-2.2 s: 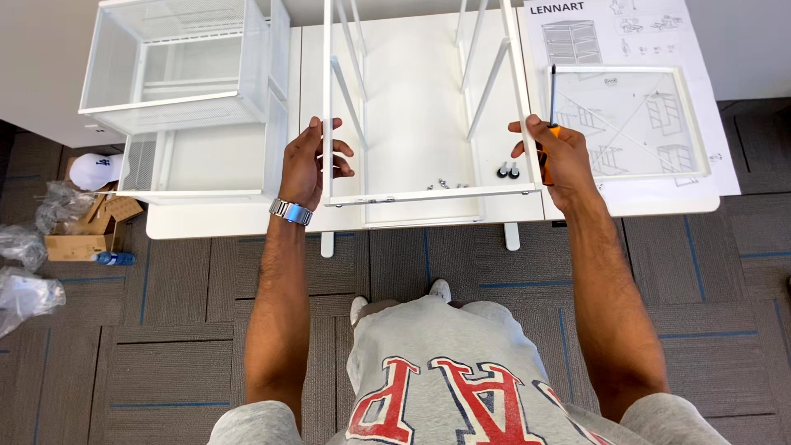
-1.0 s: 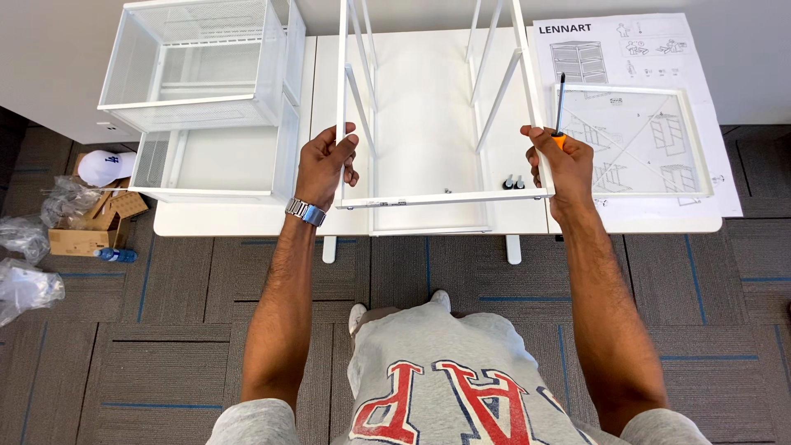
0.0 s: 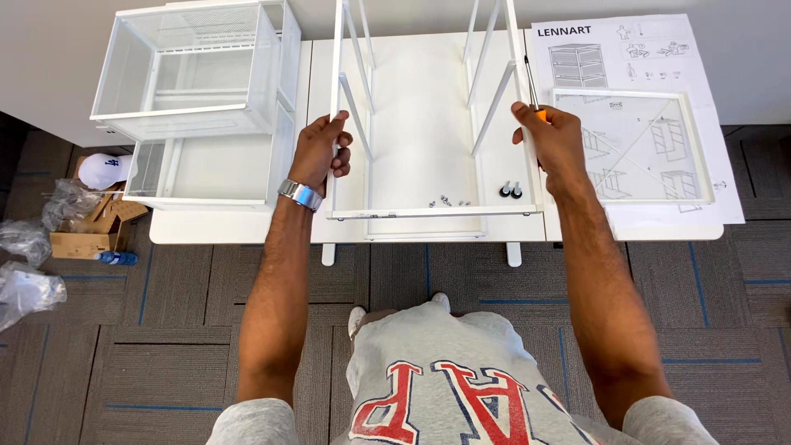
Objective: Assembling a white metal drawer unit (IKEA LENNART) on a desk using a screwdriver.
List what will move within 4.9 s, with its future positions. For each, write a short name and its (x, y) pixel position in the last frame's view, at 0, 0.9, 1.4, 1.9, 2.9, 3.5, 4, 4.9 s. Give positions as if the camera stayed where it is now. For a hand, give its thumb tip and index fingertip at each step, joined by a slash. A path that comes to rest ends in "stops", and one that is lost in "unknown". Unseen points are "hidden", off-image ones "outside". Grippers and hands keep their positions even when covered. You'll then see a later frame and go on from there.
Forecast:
white metal drawer unit frame: (428, 106) (435, 106) (429, 103) (425, 54) (441, 43) (445, 28) (442, 10) (437, 10)
orange-handled screwdriver: (538, 109) (563, 107) (554, 149) (535, 160) (529, 163) (534, 111) (553, 74) (563, 65)
left hand: (342, 113)/(349, 118) (331, 114)/(345, 116) (325, 150)/(337, 169) (339, 167)/(346, 187) (375, 185)/(367, 172) (409, 179)/(404, 170) (443, 165)/(439, 154) (488, 151)/(481, 144)
right hand: (520, 106)/(518, 120) (532, 109)/(535, 100) (528, 142)/(522, 134) (510, 172)/(518, 150) (511, 165)/(521, 162) (526, 117)/(535, 111) (541, 79)/(540, 83) (547, 60)/(545, 60)

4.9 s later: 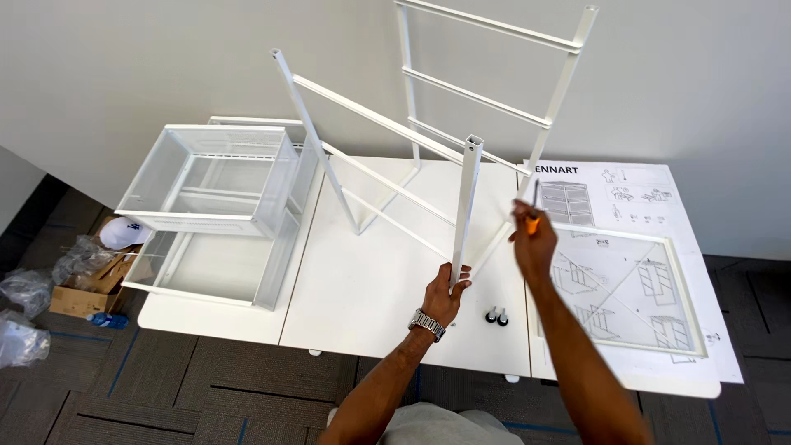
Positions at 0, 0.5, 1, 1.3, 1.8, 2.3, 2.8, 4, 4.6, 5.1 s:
white metal drawer unit frame: (426, 155) (429, 166) (412, 163) (414, 168) (412, 183) (413, 188) (401, 184) (412, 182) stops
orange-handled screwdriver: (533, 216) (486, 246) (479, 242) (503, 240) (521, 241) (518, 241) (510, 255) (520, 250) (618, 345) (725, 366)
left hand: (467, 279)/(460, 271) (449, 283)/(447, 258) (292, 118)/(318, 110) (292, 137)/(307, 137) (286, 183)/(300, 179) (284, 190)/(301, 186) (294, 198)/(307, 183) (304, 212)/(305, 190) (349, 282)/(345, 269) (523, 311)/(526, 303)
right hand: (518, 211)/(517, 209) (464, 242)/(472, 223) (466, 238)/(477, 224) (490, 234)/(504, 222) (507, 237)/(518, 220) (507, 240)/(523, 220) (498, 247)/(515, 227) (504, 245)/(521, 230) (605, 330)/(605, 328) (709, 370)/(708, 359)

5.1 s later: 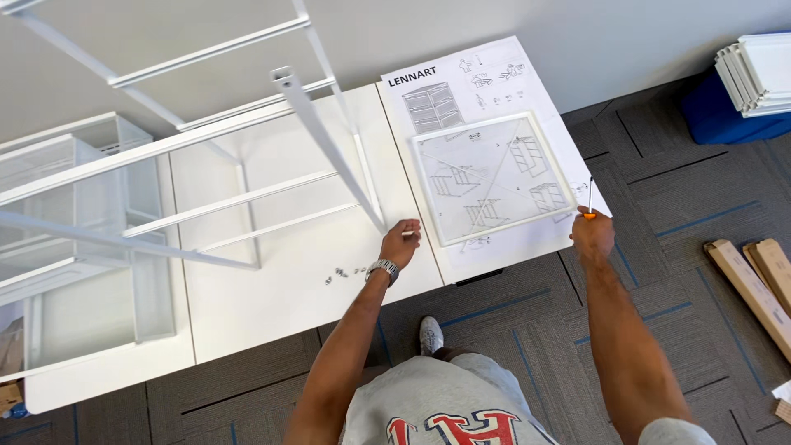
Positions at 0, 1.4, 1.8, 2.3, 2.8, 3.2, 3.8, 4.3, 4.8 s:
orange-handled screwdriver: (590, 210) (623, 164) (631, 176) (712, 109) (544, 25) outside outside (285, 1) (284, 21)
white mesh top panel: (492, 177) (545, 113) (590, 156) (587, 108) (231, 23) outside (74, 19) (74, 19) (91, 18)
left hand: (417, 233)/(419, 224) (433, 171)/(429, 154) (439, 160)/(423, 145) (429, 120)/(427, 89) outside outside outside outside outside
right hand: (579, 218)/(577, 209) (596, 159)/(603, 158) (666, 143)/(652, 152) (731, 85)/(769, 22) outside outside outside outside/(242, 2) (242, 22)/(259, 33)

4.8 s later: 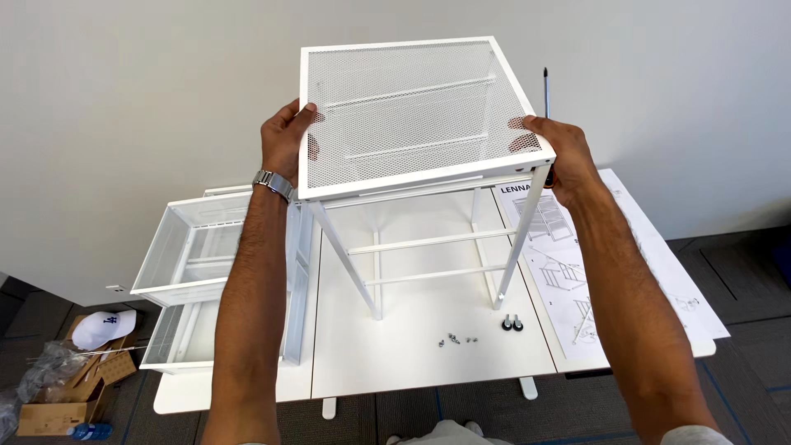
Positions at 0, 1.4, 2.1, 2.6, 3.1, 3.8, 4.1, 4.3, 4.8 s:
orange-handled screwdriver: (548, 124) (562, 147) (573, 167) (576, 166) (583, 163) (580, 172) (581, 172) (583, 170) (581, 180)
left hand: (315, 102)/(311, 99) (320, 123)/(326, 123) (315, 117)/(323, 118) (320, 168)/(321, 152) (327, 180)/(307, 152) (336, 193)/(297, 168) (326, 193)/(300, 171) (334, 190)/(305, 167) (326, 194)/(298, 175)
right hand: (526, 121)/(520, 129) (574, 116)/(536, 140) (559, 140)/(538, 166) (564, 141)/(544, 168) (575, 140)/(571, 133) (566, 154)/(563, 133) (562, 157)/(561, 137) (565, 153)/(560, 133) (561, 162)/(569, 136)

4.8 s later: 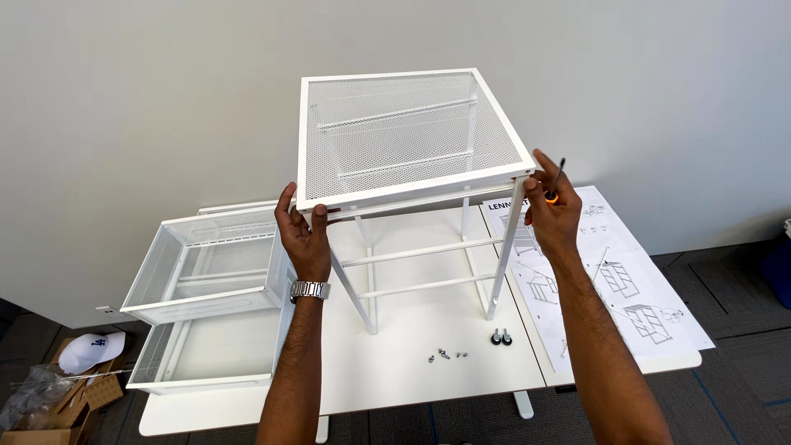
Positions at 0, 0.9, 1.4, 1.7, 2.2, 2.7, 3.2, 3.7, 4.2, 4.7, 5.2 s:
orange-handled screwdriver: (551, 194) (555, 176) (554, 183) (550, 193) (544, 225) (535, 281) (472, 373) (473, 381) (444, 391) (355, 397) (338, 398)
small silver screw: (431, 358) (431, 358) (431, 358) (431, 358) (431, 358) (431, 358) hidden hidden hidden (312, 359) (296, 359)
left hand: (313, 210)/(286, 192) (314, 210)/(292, 187) (319, 212)/(291, 185) (324, 217)/(295, 188) (337, 233)/(301, 204) (308, 287)/(288, 281) (423, 373)/(420, 364) (424, 372)/(423, 368) (395, 385)/(397, 373) (318, 346)/(319, 340) (308, 345)/(312, 334)
right hand: (532, 178)/(539, 154) (531, 161)/(550, 126) (528, 163)/(553, 133) (532, 168)/(543, 150) (525, 201)/(531, 194) (524, 261)/(517, 262) (469, 386)/(469, 372) (471, 391)/(468, 379) (442, 399)/(440, 386) (351, 406)/(354, 389) (334, 407)/(336, 387)

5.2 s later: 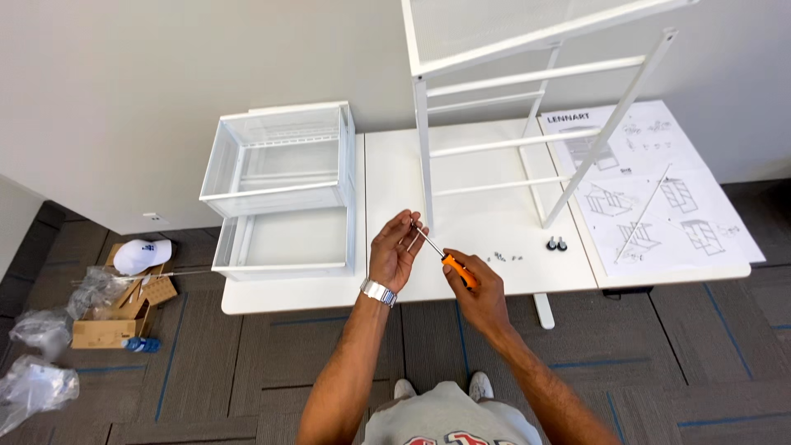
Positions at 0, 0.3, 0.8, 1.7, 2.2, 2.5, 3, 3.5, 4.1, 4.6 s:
orange-handled screwdriver: (447, 260) (455, 253) (461, 244) (466, 231) (468, 219) (482, 207) (450, 151) (441, 137) (438, 132) (438, 128)
white mesh top panel: (519, 25) (519, 25) (519, 25) (519, 25) (519, 25) (519, 25) outside outside stops
small silver screw: (413, 222) (422, 218) (427, 210) (432, 196) (450, 177) (463, 157) (427, 91) (421, 77) stops
left hand: (408, 220)/(408, 211) (415, 216)/(417, 207) (418, 206)/(417, 198) (423, 197)/(425, 189) (446, 184)/(449, 173) (386, 149)/(406, 160) (411, 45)/(418, 64) stops
right hand: (446, 266)/(444, 252) (453, 261)/(452, 247) (459, 252)/(457, 237) (465, 239)/(463, 224) (475, 225)/(467, 214) (489, 219)/(483, 201) (451, 165)/(451, 142) (441, 150)/(442, 129) (439, 145)/(442, 124) (438, 140)/(442, 121)

